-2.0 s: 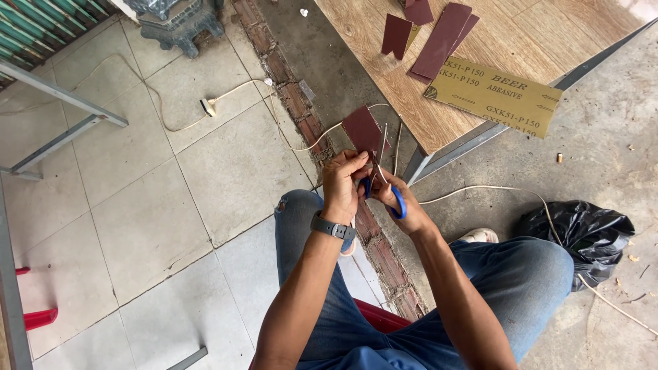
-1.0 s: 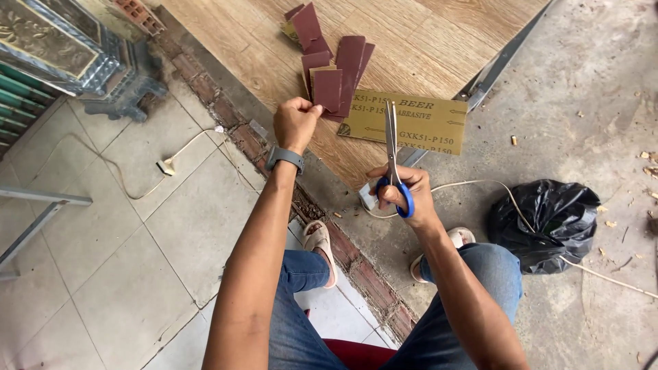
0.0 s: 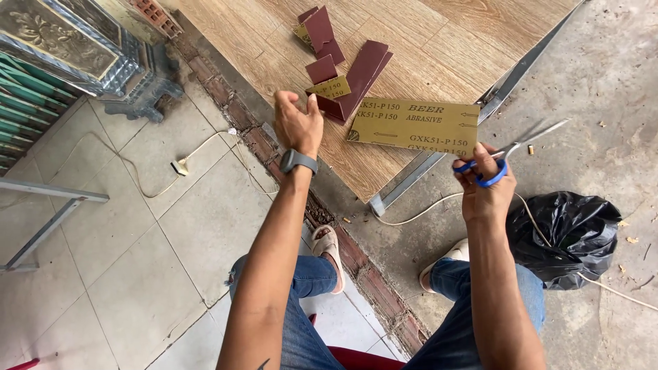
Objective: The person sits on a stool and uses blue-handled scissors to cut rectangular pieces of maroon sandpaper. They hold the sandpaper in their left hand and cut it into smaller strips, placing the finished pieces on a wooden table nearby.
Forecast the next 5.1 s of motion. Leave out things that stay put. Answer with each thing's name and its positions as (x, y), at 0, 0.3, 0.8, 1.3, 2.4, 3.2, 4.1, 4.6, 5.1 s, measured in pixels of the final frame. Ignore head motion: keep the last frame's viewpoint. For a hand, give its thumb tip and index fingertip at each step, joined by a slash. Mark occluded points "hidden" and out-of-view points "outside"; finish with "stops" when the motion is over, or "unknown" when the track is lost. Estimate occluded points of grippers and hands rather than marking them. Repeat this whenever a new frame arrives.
blue-handled scissors: (502, 154) (485, 155) (472, 155) (421, 167) (373, 197) (316, 259) (344, 258) (336, 261) (310, 250)
maroon sandpaper strip: (362, 74) (362, 74) (362, 74) (342, 68) (323, 246) (294, 269) (303, 277) (294, 283) (280, 273)
left hand: (306, 96)/(295, 96) (360, 112)/(354, 111) (355, 99)/(334, 75) (338, 94)/(326, 86) (317, 276)/(312, 284) (287, 283)/(276, 251) (287, 282)/(286, 274) (274, 287)/(274, 282) (261, 265)/(260, 262)
right hand: (477, 144)/(481, 145) (452, 151)/(480, 139) (477, 186)/(437, 157) (422, 181)/(403, 164) (349, 224)/(354, 197) (282, 279)/(302, 239) (307, 273)/(325, 246) (302, 277)/(319, 253) (284, 277)/(295, 254)

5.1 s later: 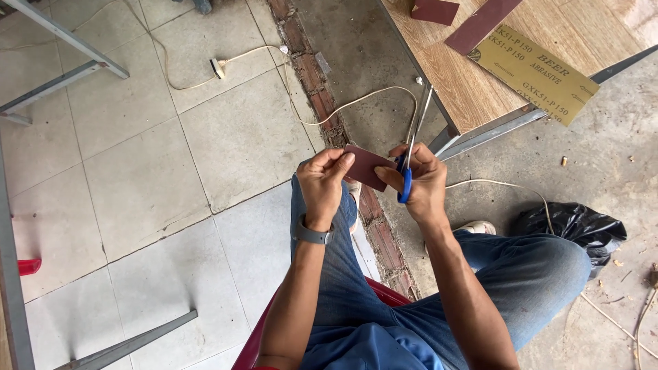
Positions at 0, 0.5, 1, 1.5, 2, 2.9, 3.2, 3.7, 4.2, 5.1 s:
blue-handled scissors: (409, 152) (419, 146) (391, 153) (384, 156) (383, 160) (379, 149) (381, 152) (380, 158) (389, 152) (381, 148)
maroon sandpaper strip: (368, 168) (374, 148) (362, 118) (367, 120) (367, 120) (365, 112) (367, 113) (360, 105) (375, 113) (374, 110)
left hand: (351, 154)/(350, 152) (359, 135)/(357, 134) (365, 121)/(365, 124) (368, 125)/(369, 128) (367, 124)/(369, 130) (370, 128)/(371, 135) (371, 129)/(372, 137) (370, 124)/(367, 121) (376, 134)/(376, 133) (373, 130)/(376, 136)
right hand: (374, 171)/(390, 153) (381, 158)/(400, 143) (374, 161)/(378, 143) (364, 162)/(368, 151) (363, 165)/(368, 157) (359, 154)/(366, 149) (362, 157)/(368, 153) (362, 161)/(362, 153) (374, 157)/(374, 158) (374, 154)/(369, 159)

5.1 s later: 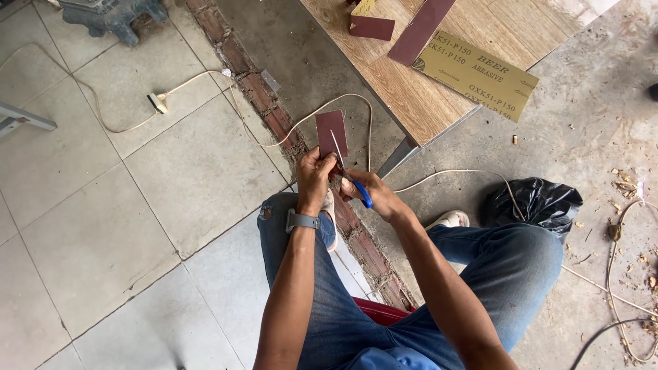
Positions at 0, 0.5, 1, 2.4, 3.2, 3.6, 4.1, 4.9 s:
blue-handled scissors: (345, 173) (349, 172) (347, 174) (359, 179) (361, 178) (352, 182) (350, 175) (350, 174)
maroon sandpaper strip: (331, 135) (334, 133) (334, 133) (342, 140) (348, 140) (330, 137) (322, 137) (330, 141)
left hand: (334, 155)/(338, 160) (337, 155)/(339, 160) (339, 155)/(341, 158) (346, 164)/(344, 169) (344, 157)/(346, 160) (326, 148)/(326, 151) (333, 151)/(327, 150) (338, 155)/(333, 149)
right hand: (339, 180)/(335, 184) (345, 180)/(337, 184) (339, 182)/(335, 187) (348, 193)/(349, 187) (351, 192)/(349, 185) (343, 192)/(338, 179) (334, 185)/(332, 169) (334, 183)/(337, 180)

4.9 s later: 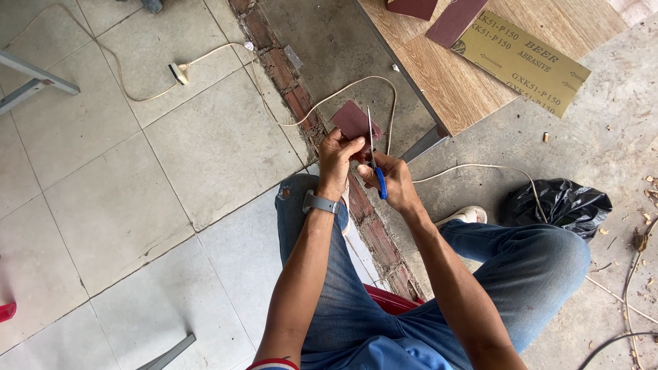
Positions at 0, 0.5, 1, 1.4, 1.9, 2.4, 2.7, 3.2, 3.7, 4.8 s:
blue-handled scissors: (373, 159) (380, 159) (390, 194) (427, 200) (428, 202) (434, 200) (449, 198) (438, 200) (431, 200) (464, 195)
large sandpaper sheet with yellow printed back: (522, 63) (522, 63) (522, 63) (522, 63) (519, 66) (392, 85) (420, 109) (550, 32) (573, 37) (573, 37)
maroon sandpaper strip: (356, 123) (364, 128) (354, 116) outside (465, 3) stops
maroon sandpaper strip: (455, 20) (455, 20) (455, 20) (455, 20) (455, 20) (455, 20) (455, 20) (455, 20) (466, 6) (469, 62)
left hand: (363, 139)/(359, 132) (371, 145)/(367, 142) (350, 131)/(347, 128) (453, 2)/(441, 2) (517, 111)/(535, 62) (359, 90)/(354, 78) (393, 100)/(379, 95) (541, 6)/(503, 7) (452, 38)/(429, 27) (441, 77)/(445, 65)
right hand: (356, 168)/(359, 165) (364, 165)/(362, 165) (377, 207)/(371, 199) (415, 214)/(418, 201) (424, 212)/(423, 194) (426, 215)/(423, 199) (435, 206)/(430, 194) (427, 212)/(424, 198) (419, 213)/(422, 197) (467, 208)/(441, 198)

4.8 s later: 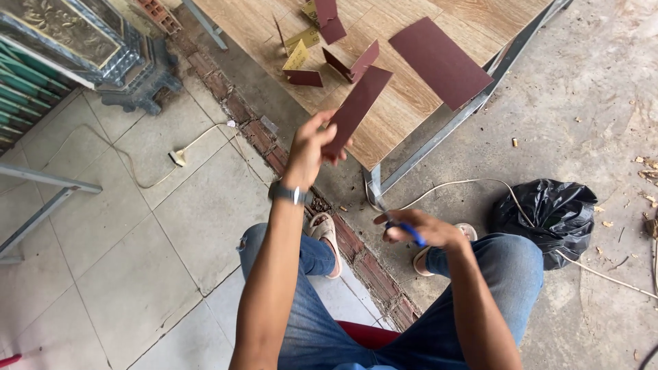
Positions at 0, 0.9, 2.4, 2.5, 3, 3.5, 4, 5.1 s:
blue-handled scissors: (391, 219) (364, 218) (335, 204) (332, 204) (337, 215) (338, 209) (307, 206) (305, 200)
maroon sandpaper strip: (356, 109) (326, 241) (315, 246) (317, 242) (294, 226) (301, 218) (280, 174) (282, 169)
left hand: (334, 126)/(341, 115) (321, 255)/(298, 206) (321, 257)/(328, 254) (327, 256)/(332, 253) (309, 239)/(313, 239) (313, 234)/(312, 229) (292, 181)/(294, 182) (292, 175)/(292, 177)
right hand: (388, 230)/(377, 225) (335, 250)/(343, 224) (310, 231)/(321, 204) (308, 230)/(319, 202) (313, 247)/(319, 216) (321, 239)/(327, 208) (289, 224)/(296, 204) (288, 213)/(296, 200)

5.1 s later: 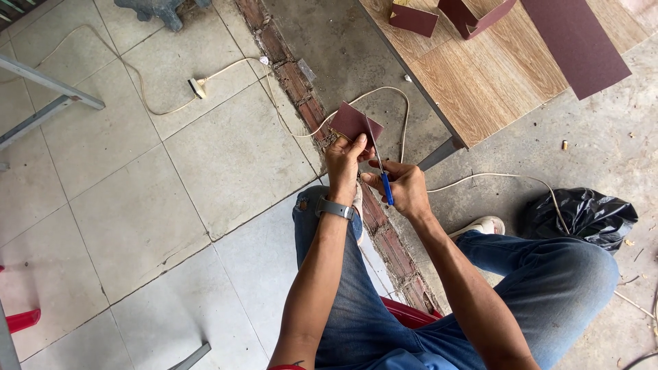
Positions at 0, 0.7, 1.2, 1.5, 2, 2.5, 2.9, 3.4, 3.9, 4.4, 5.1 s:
blue-handled scissors: (380, 166) (382, 167) (398, 169) (385, 176) (375, 164) (375, 166) (376, 164) (378, 160) (392, 169) (409, 162) (540, 34)
maroon sandpaper strip: (357, 126) (360, 128) (345, 127) (361, 121) (356, 121) (356, 120) (357, 124) (360, 127) (370, 125) (363, 125) (386, 128)
left hand: (364, 136)/(363, 138) (369, 140)/(365, 137) (345, 138)/(344, 140) (364, 135)/(363, 135) (360, 136)/(357, 137) (362, 134)/(359, 139) (365, 136)/(361, 143) (366, 139)/(362, 142) (373, 139)/(371, 138) (365, 138)/(368, 136) (380, 140)/(379, 150)
right hand: (359, 178)/(368, 164) (362, 179)/(370, 165) (383, 191)/(406, 152) (364, 185)/(366, 176) (357, 172)/(361, 160) (355, 175)/(361, 161) (358, 172)/(361, 166) (363, 163)/(362, 161) (385, 176)/(378, 170) (395, 169)/(391, 168) (524, 54)/(552, 45)

